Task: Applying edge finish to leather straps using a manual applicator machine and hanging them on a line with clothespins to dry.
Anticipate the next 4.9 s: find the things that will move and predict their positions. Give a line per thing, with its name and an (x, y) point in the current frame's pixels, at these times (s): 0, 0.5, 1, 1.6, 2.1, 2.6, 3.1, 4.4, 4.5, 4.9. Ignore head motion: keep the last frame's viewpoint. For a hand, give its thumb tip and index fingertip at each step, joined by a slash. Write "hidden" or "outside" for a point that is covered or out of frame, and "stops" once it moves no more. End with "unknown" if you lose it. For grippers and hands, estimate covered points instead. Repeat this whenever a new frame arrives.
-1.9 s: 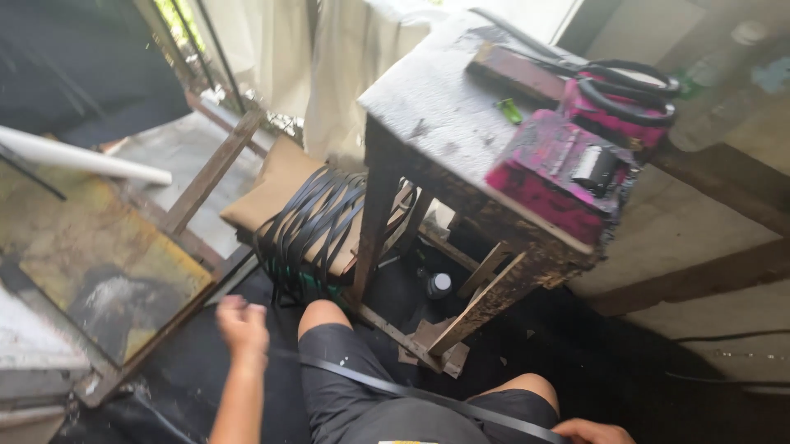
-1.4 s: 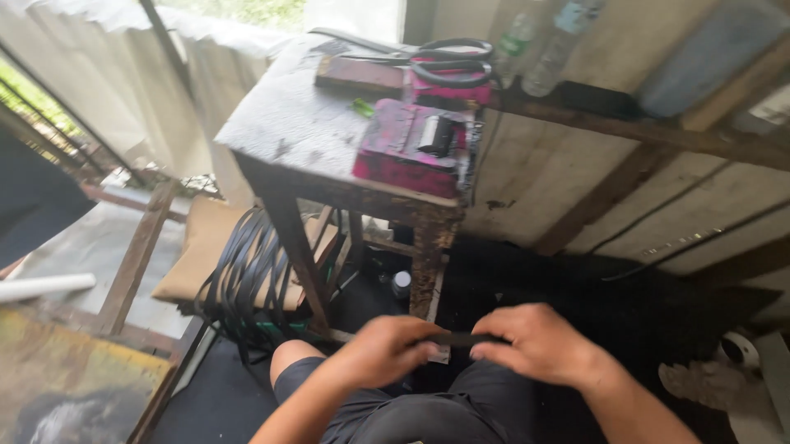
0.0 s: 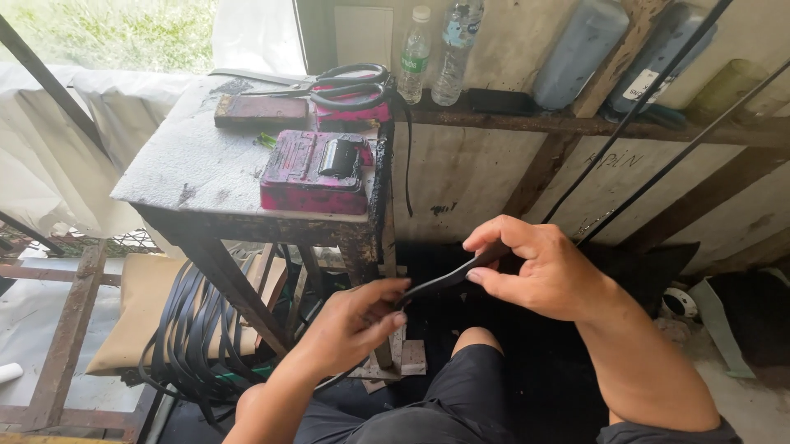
black leather strap: (413, 291) (427, 288) (430, 276) (436, 276) (435, 280) (431, 287) (417, 285) (328, 264) (308, 246) (146, 141)
left hand: (402, 317)/(409, 282) (431, 298)/(441, 291) (428, 289)/(435, 291) (434, 287)/(440, 295) (435, 293)/(443, 298) (428, 303)/(434, 306) (405, 304)/(412, 305) (211, 329)/(218, 305) (168, 314)/(175, 289) (26, 176)/(7, 154)
right hand: (474, 278)/(469, 251) (444, 284)/(441, 269) (445, 274)/(455, 228) (446, 278)/(456, 231) (446, 278)/(467, 252) (443, 288)/(446, 242) (460, 244)/(469, 201) (527, 189)/(548, 177) (509, 203)/(511, 175) (449, 193)/(436, 187)

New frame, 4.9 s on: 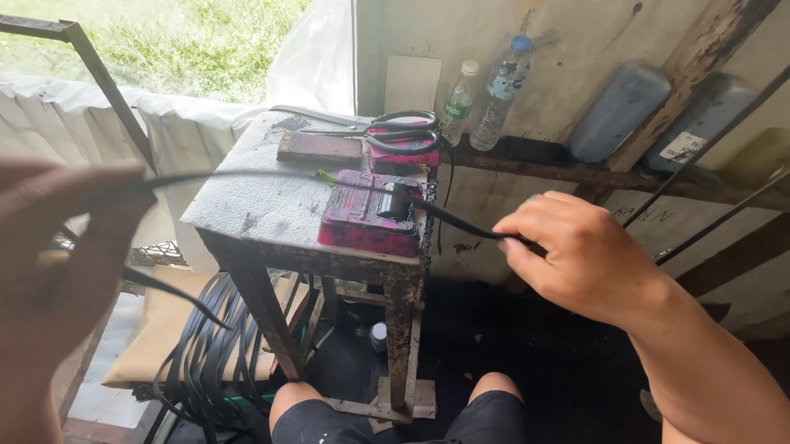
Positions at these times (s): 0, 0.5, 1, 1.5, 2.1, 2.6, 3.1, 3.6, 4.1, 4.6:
black leather strap: (247, 173) (328, 40) (357, 61) (347, 36) (359, 47) (337, 43) (290, 41) (221, 63) (166, 127) (313, 163)
left hand: (140, 196)/(130, 176) (164, 75)/(193, 105) (225, 62)/(233, 111) (195, 23)/(224, 68) (264, 51)/(265, 79) (225, 48)/(228, 71) (175, 60)/(179, 76) (113, 93)/(108, 88) (79, 134)/(69, 117) (299, 186)/(307, 156)
right hand: (510, 239)/(496, 232) (434, 180)/(433, 169) (412, 179)/(417, 167) (404, 177)/(410, 171) (404, 179)/(410, 173) (404, 176)/(410, 176) (401, 172)/(400, 163) (391, 178)/(380, 163) (383, 180)/(372, 175) (381, 180)/(368, 179)

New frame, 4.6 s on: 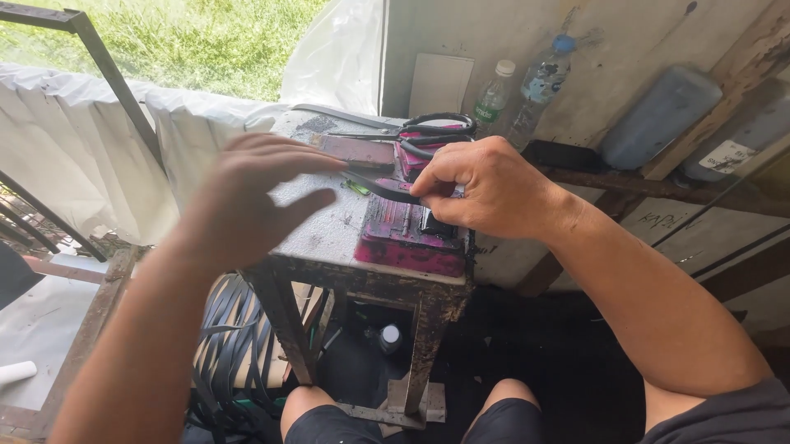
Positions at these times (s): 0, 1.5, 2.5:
black leather strap: (352, 175) (269, 177) (433, 204)
left hand: (336, 200)/(345, 167) (412, 204)/(419, 197) (411, 204)/(417, 197)
right hand: (425, 195)/(411, 193) (461, 200)/(453, 204) (552, 217)/(551, 218)

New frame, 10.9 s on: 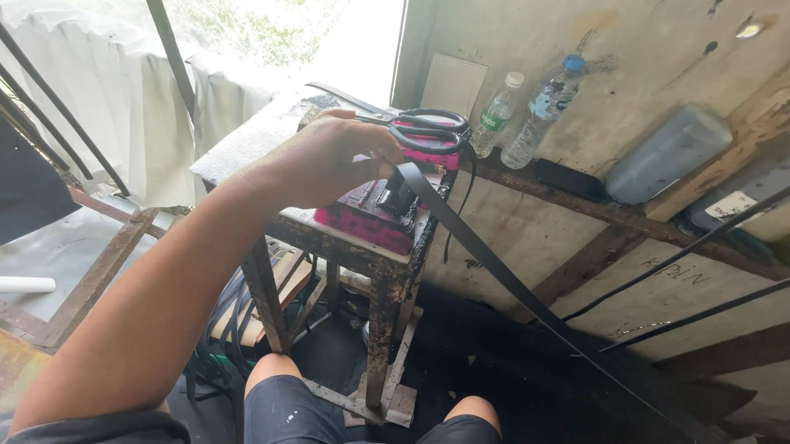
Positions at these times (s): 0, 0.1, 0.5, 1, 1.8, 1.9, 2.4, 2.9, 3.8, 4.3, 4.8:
black leather strap: (525, 297) (524, 299) (535, 337) (595, 434) outside outside outside outside hidden hidden outside
left hand: (389, 168)/(398, 163) (391, 170)/(400, 164) (418, 185)/(425, 180) (506, 175)/(506, 185) outside outside unknown

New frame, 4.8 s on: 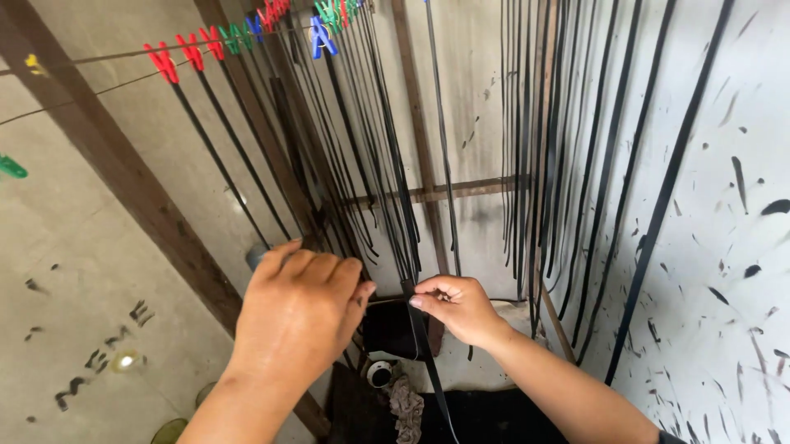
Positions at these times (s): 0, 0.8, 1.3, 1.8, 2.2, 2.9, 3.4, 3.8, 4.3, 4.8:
black leather strap: (436, 382) (463, 286) (506, 233) (552, 170) (574, 148) (568, 129) (570, 116) (567, 113) (562, 113) (559, 111)
left hand: (363, 288)/(348, 284) (397, 211)/(383, 208) (451, 148)/(453, 130) (538, 24)/outside outside outside outside stops
right hand: (414, 303)/(412, 291) (478, 206)/(479, 200) (536, 139)/(538, 136) (582, 76)/(584, 78) (606, 52)/(609, 53) (598, 23)/(602, 25) (595, 7)/(599, 13) outside/(592, 2) outside (581, 7)/outside

